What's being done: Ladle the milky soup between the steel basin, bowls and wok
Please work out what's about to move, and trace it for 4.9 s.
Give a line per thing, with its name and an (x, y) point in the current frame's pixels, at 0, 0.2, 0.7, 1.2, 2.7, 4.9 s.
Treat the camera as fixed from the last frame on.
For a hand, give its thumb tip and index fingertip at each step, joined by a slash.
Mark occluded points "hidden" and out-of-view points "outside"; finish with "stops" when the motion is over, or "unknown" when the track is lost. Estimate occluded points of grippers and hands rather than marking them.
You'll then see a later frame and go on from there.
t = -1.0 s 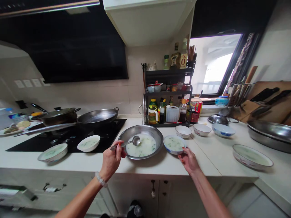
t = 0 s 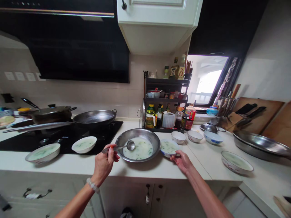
steel ladle: (121, 148) (120, 148) (120, 148) (121, 148) (123, 152) (129, 156)
blue-and-white patterned soup bowl: (169, 148) (169, 147) (173, 147) (176, 148) (162, 132) (157, 135)
small white bowl with reddish rim: (178, 137) (178, 137) (178, 137) (178, 137) (178, 137) (115, 217)
left hand: (113, 146)/(116, 146) (113, 146)/(115, 147) (112, 145)/(114, 145) (113, 145)/(115, 145) (116, 150)/(117, 151) outside/(117, 203)
right hand: (174, 151)/(175, 151) (174, 151)/(176, 150) (176, 152)/(176, 148) (178, 153)/(178, 149) (166, 135)/(167, 136) unknown

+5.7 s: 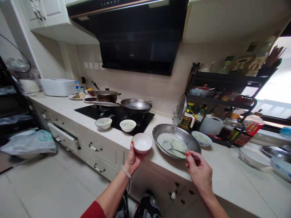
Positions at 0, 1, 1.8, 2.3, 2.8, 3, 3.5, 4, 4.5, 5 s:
steel ladle: (179, 151) (185, 150) (187, 149) (187, 143) (169, 141) (160, 147) (182, 140) (180, 144) (182, 144) (178, 134)
left hand: (134, 139)/(138, 137) (136, 139)/(140, 137) (135, 139)/(141, 137) (135, 138)/(143, 137) (135, 138)/(142, 136) (135, 137)/(142, 135) (133, 133)/(140, 132) stops
right hand: (186, 153)/(186, 152) (198, 150)/(195, 151) (201, 148)/(199, 149) (202, 143)/(201, 143) (183, 140)/(181, 141) (173, 154)/(169, 150) (192, 141)/(191, 142) (191, 142)/(191, 144) (194, 141)/(195, 143) (191, 132)/(191, 133)

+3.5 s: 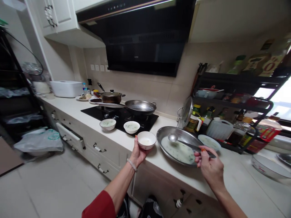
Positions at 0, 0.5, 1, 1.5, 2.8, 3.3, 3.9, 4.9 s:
steel ladle: (189, 145) (186, 149) (189, 148) (184, 138) (185, 151) (189, 150) (181, 139) (187, 146)
right hand: (200, 147)/(199, 147) (198, 147)/(198, 149) (202, 146)/(203, 148) (199, 137)/(199, 138) (197, 151)/(195, 152) (203, 148)/(203, 150) (197, 137)/(195, 139) (197, 146)/(197, 147)

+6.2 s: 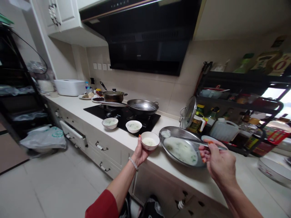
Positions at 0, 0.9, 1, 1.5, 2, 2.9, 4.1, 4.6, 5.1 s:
steel ladle: (189, 140) (191, 144) (191, 148) (193, 151) (193, 151) (168, 145) (192, 151) stops
right hand: (205, 139)/(204, 140) (205, 147)/(204, 147) (202, 150)/(202, 150) (206, 151)/(206, 153) (207, 151)/(208, 152) (180, 154)/(176, 149) (205, 150)/(205, 152) (206, 150)/(206, 152) (207, 151)/(208, 151)

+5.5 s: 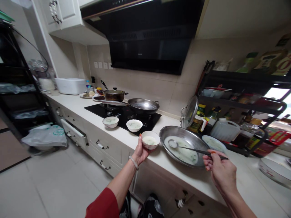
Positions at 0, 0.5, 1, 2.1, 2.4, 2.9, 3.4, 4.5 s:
steel ladle: (194, 150) (188, 138) (169, 144) (192, 147) (191, 151) (194, 151) (194, 150) (193, 140)
right hand: (208, 150)/(209, 151) (204, 137)/(203, 138) (181, 158)/(177, 151) (204, 149)/(203, 149) (203, 152)/(202, 152) (208, 151)/(209, 152) (208, 149)/(209, 151) (208, 139)/(207, 141)

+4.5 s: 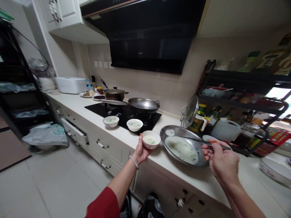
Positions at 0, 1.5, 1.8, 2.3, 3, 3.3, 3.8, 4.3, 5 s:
steel ladle: (193, 140) (192, 149) (192, 151) (195, 151) (195, 150) (196, 146) (172, 140) (186, 141) (193, 148)
right hand: (209, 139)/(208, 140) (201, 151)/(201, 151) (206, 150)/(207, 152) (209, 151)/(210, 152) (209, 150)/(210, 151) (210, 145)/(210, 146) (186, 143)/(183, 141) (200, 146)/(197, 144) (206, 146)/(208, 148)

